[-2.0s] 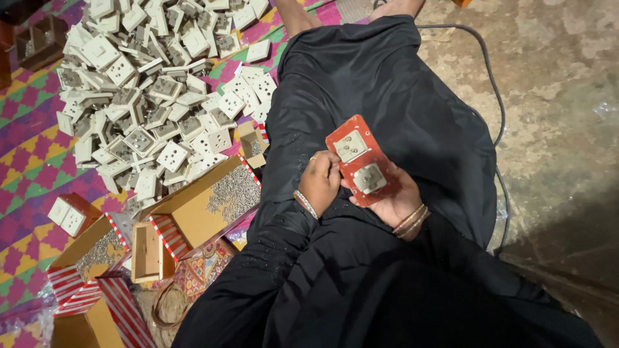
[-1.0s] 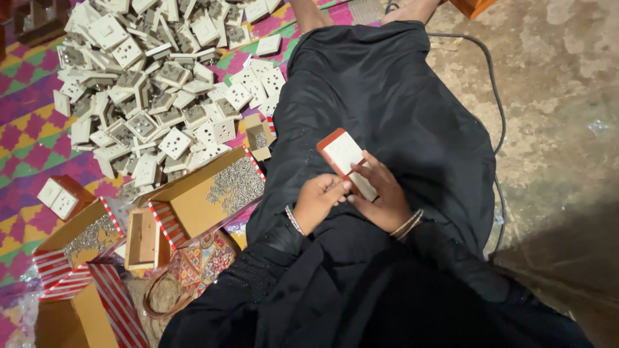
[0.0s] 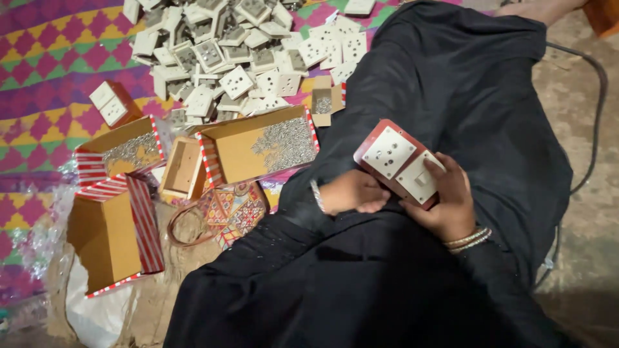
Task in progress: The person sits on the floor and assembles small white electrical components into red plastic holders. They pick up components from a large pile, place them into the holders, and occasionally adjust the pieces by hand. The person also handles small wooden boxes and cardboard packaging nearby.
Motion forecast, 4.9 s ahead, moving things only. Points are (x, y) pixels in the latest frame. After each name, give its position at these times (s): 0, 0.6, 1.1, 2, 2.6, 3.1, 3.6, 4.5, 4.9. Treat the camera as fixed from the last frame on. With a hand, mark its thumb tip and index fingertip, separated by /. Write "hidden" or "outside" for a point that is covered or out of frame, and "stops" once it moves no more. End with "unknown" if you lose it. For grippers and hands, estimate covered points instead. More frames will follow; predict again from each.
left hand: (387, 194)/(380, 205) (298, 146)/(299, 141) (291, 137)/(289, 135) (414, 160)/(413, 158) (405, 181)/(415, 160) (402, 182)/(419, 160) (397, 179)/(412, 157) (306, 128)/(301, 127) (295, 151)/(293, 149)

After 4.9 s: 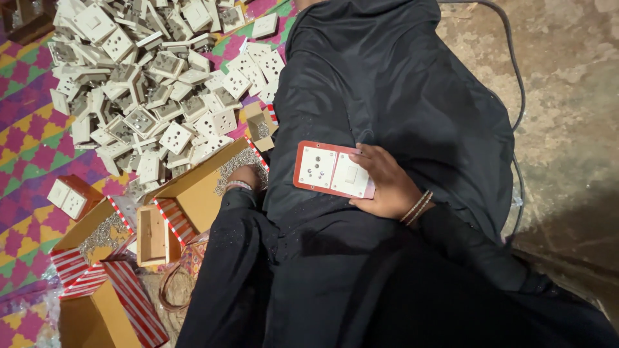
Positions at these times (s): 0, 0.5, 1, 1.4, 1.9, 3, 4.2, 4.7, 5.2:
left hand: (257, 174)/(255, 172) (251, 155)/(248, 161) (333, 176)/(334, 174) (338, 187)/(339, 181) (335, 204)/(344, 183) (260, 163)/(257, 161) (365, 185)/(367, 180) (362, 196)/(370, 178) (281, 155)/(284, 148)
right hand: (356, 203)/(351, 155) (357, 201)/(353, 151) (358, 200)/(354, 154) (358, 200)/(355, 153) (359, 198)/(357, 154) (363, 199)/(361, 150) stops

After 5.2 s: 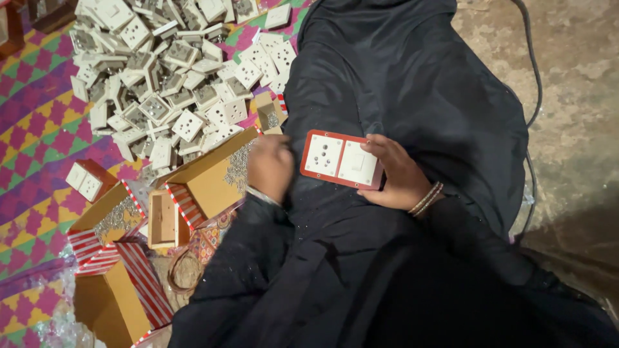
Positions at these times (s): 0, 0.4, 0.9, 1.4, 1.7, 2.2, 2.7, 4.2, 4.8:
red plate with white socket and switch: (341, 160) (341, 160) (342, 160) (344, 160) (344, 159) (345, 159) (345, 160) (343, 157) (349, 146)
left hand: (283, 152)/(286, 145) (273, 169)/(266, 158) (265, 164)/(258, 163) (278, 173)/(280, 170) (276, 155)/(275, 157) (367, 145)/(364, 145) (372, 155)/(373, 146) (309, 149)/(304, 151) (306, 133)/(316, 121)
right hand: (363, 192)/(363, 145) (364, 195)/(361, 147) (363, 194)/(365, 140) (363, 193)/(367, 141) (363, 194)/(368, 140) (363, 193)/(371, 137) (363, 192)/(374, 137) (364, 188)/(363, 141) (358, 188)/(354, 154)

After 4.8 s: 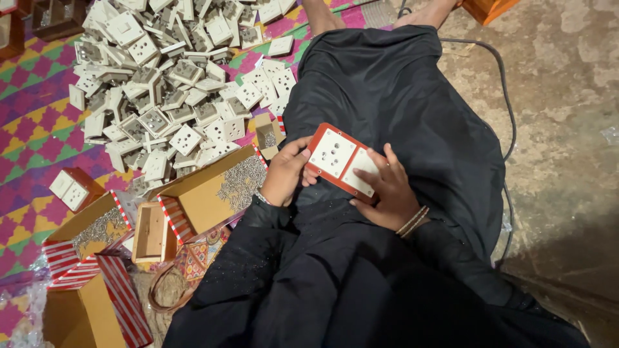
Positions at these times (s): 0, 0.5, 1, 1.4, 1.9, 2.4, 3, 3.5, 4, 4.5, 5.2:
red plate with white socket and switch: (347, 163) (352, 167) (348, 179) (332, 184) (372, 161) (380, 164) (378, 157) (373, 145) (364, 163) stops
left hand: (308, 149)/(317, 139) (314, 147)/(327, 144) (323, 146)/(328, 160) (302, 157)/(316, 163) (258, 148)/(254, 153) (293, 143)/(295, 143) (294, 138)/(291, 132) (276, 132)/(276, 133) (327, 156)/(331, 156) (355, 170)/(359, 170) (361, 167)/(364, 170)
right hand: (354, 204)/(353, 170) (356, 209)/(353, 177) (357, 208)/(349, 182) (343, 216)/(336, 194) (390, 177)/(384, 163) (397, 175)/(392, 164) (397, 166)/(387, 157) (394, 156)/(383, 148) (388, 173)/(373, 164) (384, 173)/(370, 166) (382, 173)/(367, 166)

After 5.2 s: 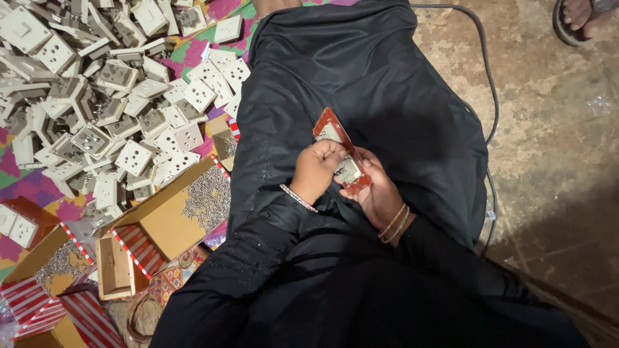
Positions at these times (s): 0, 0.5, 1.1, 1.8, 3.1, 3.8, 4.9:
left hand: (342, 152)/(345, 155) (345, 152)/(341, 154) (338, 157)/(344, 150) (334, 161)/(343, 153) (318, 176)/(320, 178) (267, 182)/(276, 171) (321, 166)/(322, 162)

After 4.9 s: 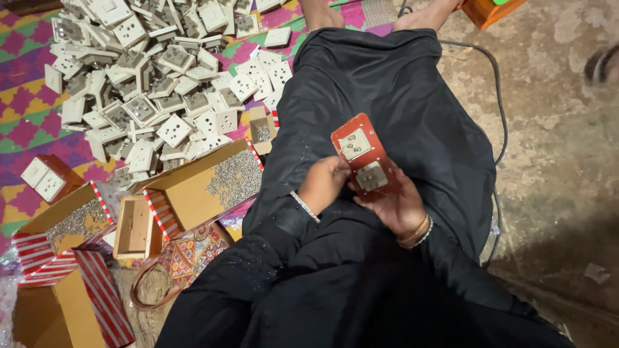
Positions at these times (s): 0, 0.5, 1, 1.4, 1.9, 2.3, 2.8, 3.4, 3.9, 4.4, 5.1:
red plate with white socket and switch: (365, 158) (363, 158) (364, 154) (368, 155) (370, 154) (369, 154) (366, 155) (365, 156) (358, 158) (357, 169) (336, 124)
left hand: (346, 171)/(347, 168) (347, 168)/(348, 170) (350, 171)/(349, 172) (352, 174)/(354, 172) (352, 170)/(352, 163) (349, 166)/(351, 159) (348, 169)/(351, 161) (349, 169)/(352, 163) (367, 177)/(363, 162) (350, 187)/(345, 158) (324, 150)/(316, 108)
right hand: (401, 168)/(373, 154) (400, 168)/(371, 155) (399, 165)/(375, 154) (405, 164)/(376, 154) (408, 163)/(376, 154) (406, 163)/(373, 155) (405, 164)/(373, 155) (401, 165)/(371, 155) (387, 173)/(367, 161) (364, 197)/(364, 170) (384, 143)/(392, 108)

